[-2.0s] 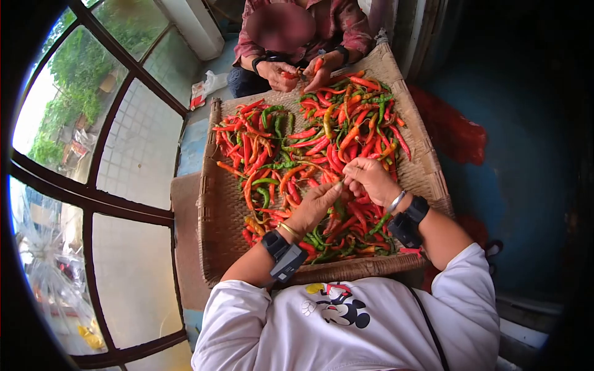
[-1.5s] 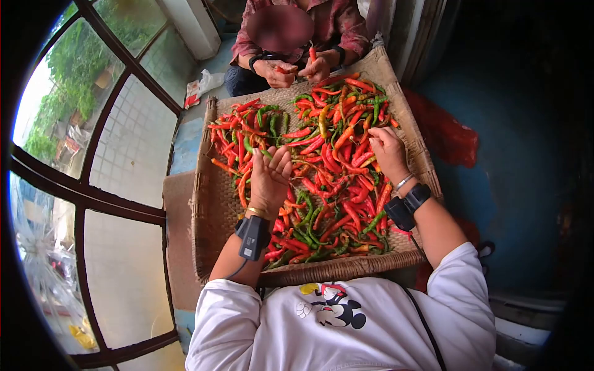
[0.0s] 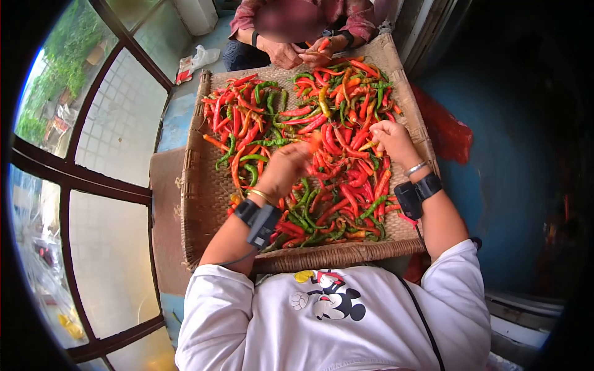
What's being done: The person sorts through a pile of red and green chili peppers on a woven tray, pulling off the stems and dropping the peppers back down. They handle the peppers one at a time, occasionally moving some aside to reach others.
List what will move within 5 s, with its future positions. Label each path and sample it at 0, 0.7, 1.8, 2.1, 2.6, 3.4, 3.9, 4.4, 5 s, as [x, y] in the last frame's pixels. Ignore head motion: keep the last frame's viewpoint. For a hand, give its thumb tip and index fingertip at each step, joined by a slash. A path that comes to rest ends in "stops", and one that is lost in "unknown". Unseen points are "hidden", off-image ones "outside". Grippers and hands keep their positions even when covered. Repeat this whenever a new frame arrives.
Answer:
curved red chili pepper: [330, 142] [338, 146] [238, 145] stops
left hand: [303, 147]/[310, 150] [327, 170]/[326, 148] [292, 140]/[283, 120] [315, 171]/[315, 163] [320, 159]/[322, 162] [307, 159]/[309, 152] [306, 176]/[311, 168] [321, 165]/[319, 156] [317, 155]/[318, 159]
right hand: [372, 133]/[369, 132] [346, 157]/[351, 152] [331, 165]/[331, 156] [331, 168]/[330, 162] [327, 162]/[323, 159] [332, 168]/[327, 164] [330, 163]/[328, 159] [328, 156]/[327, 156] [329, 163]/[326, 159]

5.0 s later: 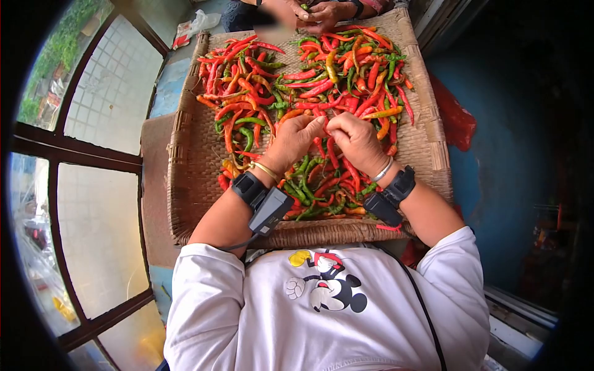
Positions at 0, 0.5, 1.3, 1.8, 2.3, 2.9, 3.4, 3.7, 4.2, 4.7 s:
wrinkled green chili pepper: hidden hidden hidden [221, 72] [207, 108] stops
short red chili pepper: hidden [327, 133] [316, 133] [290, 96] hidden hidden hidden hidden hidden hidden
olive green chili pepper: hidden hidden hidden hidden hidden hidden [285, 117] [252, 84] hidden hidden
left hand: [323, 121]/[322, 126] [329, 136]/[328, 141] [321, 147]/[315, 142] [297, 108]/[294, 103] [308, 144]/[304, 135] [297, 126]/[292, 121] [270, 100]/[266, 105] [248, 91]/[250, 91] [322, 166]/[322, 154] [320, 134]/[322, 142]
right hand: [334, 131]/[332, 125] [333, 127]/[330, 125] [341, 120]/[337, 120] [357, 106]/[349, 119] [342, 148]/[343, 141] [331, 148]/[333, 141] [315, 160]/[314, 159] [328, 156]/[329, 151] [328, 160]/[325, 153] [343, 123]/[336, 133]

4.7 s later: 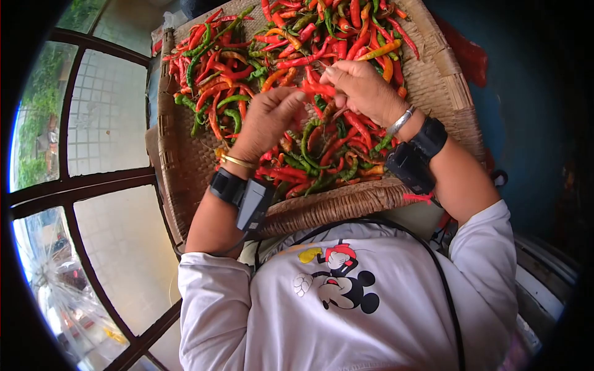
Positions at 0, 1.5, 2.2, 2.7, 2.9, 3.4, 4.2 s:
curved green chili pepper: hidden hidden hidden [315, 104] [313, 100] [243, 51] [186, 65]
left hand: [300, 90]/[307, 100] [238, 60]/[254, 67] [311, 133]/[306, 126] [308, 124]/[302, 118] [309, 109]/[303, 104] [223, 61]/[238, 58] [329, 117]/[328, 100]
right hand: [327, 71]/[322, 85] [332, 65]/[324, 67] [330, 118]/[326, 111] [323, 122]/[329, 112] [316, 109]/[325, 105] [356, 57]/[359, 58] [313, 89]/[317, 94]

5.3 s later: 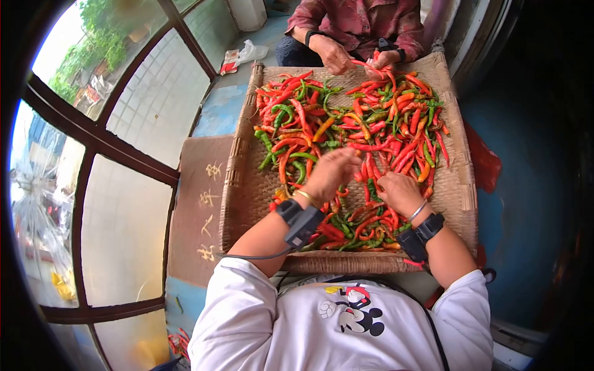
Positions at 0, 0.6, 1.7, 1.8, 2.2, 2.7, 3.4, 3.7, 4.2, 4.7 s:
left hand: [349, 155]/[353, 152] [376, 195]/[377, 178] [363, 172]/[361, 162] [374, 196]/[376, 190] [374, 205]/[374, 197] [367, 210]/[369, 205] [385, 192]/[389, 191] [379, 182]/[382, 188] [375, 174]/[373, 162] [322, 132]/[334, 134]
right hand: [381, 194]/[384, 186] [387, 173]/[388, 171] [382, 196]/[384, 187] [384, 195]/[386, 188] [386, 196]/[386, 191] [389, 182]/[391, 178] [388, 176]/[382, 165] [384, 178]/[380, 168] [378, 182]/[383, 178] [409, 171]/[410, 159]

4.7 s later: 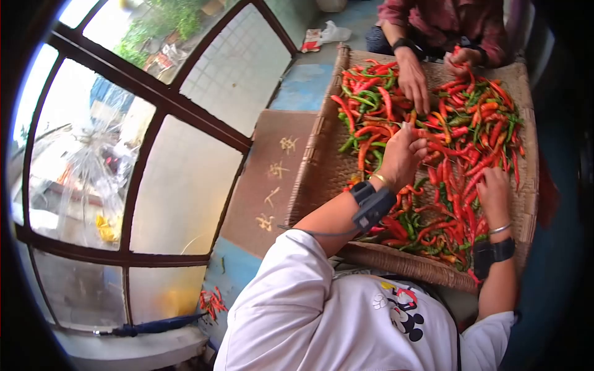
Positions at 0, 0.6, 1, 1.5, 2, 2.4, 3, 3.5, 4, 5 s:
light green chili pepper: hidden hidden hidden [465, 183] [375, 118] stops
bent red chili pepper: hidden hidden hidden hidden hidden hidden [472, 189] [445, 143] [413, 137] [413, 137]
left hand: [409, 126]/[420, 130] [436, 167]/[441, 174] [447, 187]/[450, 179] [453, 192]/[451, 199] [435, 165]/[439, 170] [445, 194]/[448, 193] [447, 196]/[451, 184] [441, 162]/[443, 163] [445, 178]/[447, 175] [444, 188]/[440, 195]
right hand: [482, 185]/[485, 172] [496, 181]/[501, 168] [491, 174]/[493, 171] [487, 170]/[479, 178] [486, 174]/[485, 170] [485, 176]/[484, 175] [475, 192]/[480, 189] [486, 171]/[484, 166] [456, 184]/[459, 181] [459, 176]/[458, 174]

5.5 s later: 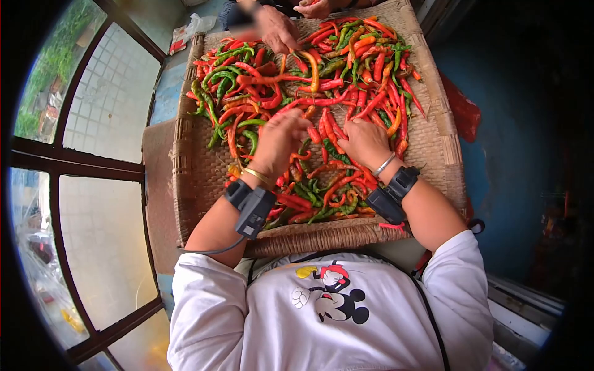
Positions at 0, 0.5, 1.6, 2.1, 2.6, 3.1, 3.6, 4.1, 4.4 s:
plump red chili pepper: hidden hidden [346, 154] [332, 160] [302, 120] [270, 80] stops
mottled red-brown chili pepper: hidden hidden hidden hidden hidden hidden [318, 115] [304, 119] [299, 128]
long orange-red chili pepper: hidden hidden [356, 175] [356, 175] [356, 175] [356, 175] [356, 168] [350, 167] [352, 157]
left hand: [294, 112]/[299, 111] [325, 132]/[331, 138] [341, 168]/[344, 165] [315, 170]/[315, 169] [268, 94]/[265, 80] [319, 142]/[325, 130] [308, 118]/[312, 122] [336, 138]/[333, 129] [348, 170]/[345, 176]
right hand: [342, 141]/[351, 134] [342, 132]/[346, 128] [341, 124]/[338, 138] [344, 120]/[342, 136] [339, 129]/[337, 134] [333, 142]/[336, 145] [366, 104]/[350, 116] [367, 105]/[352, 113] [366, 103]/[353, 108]

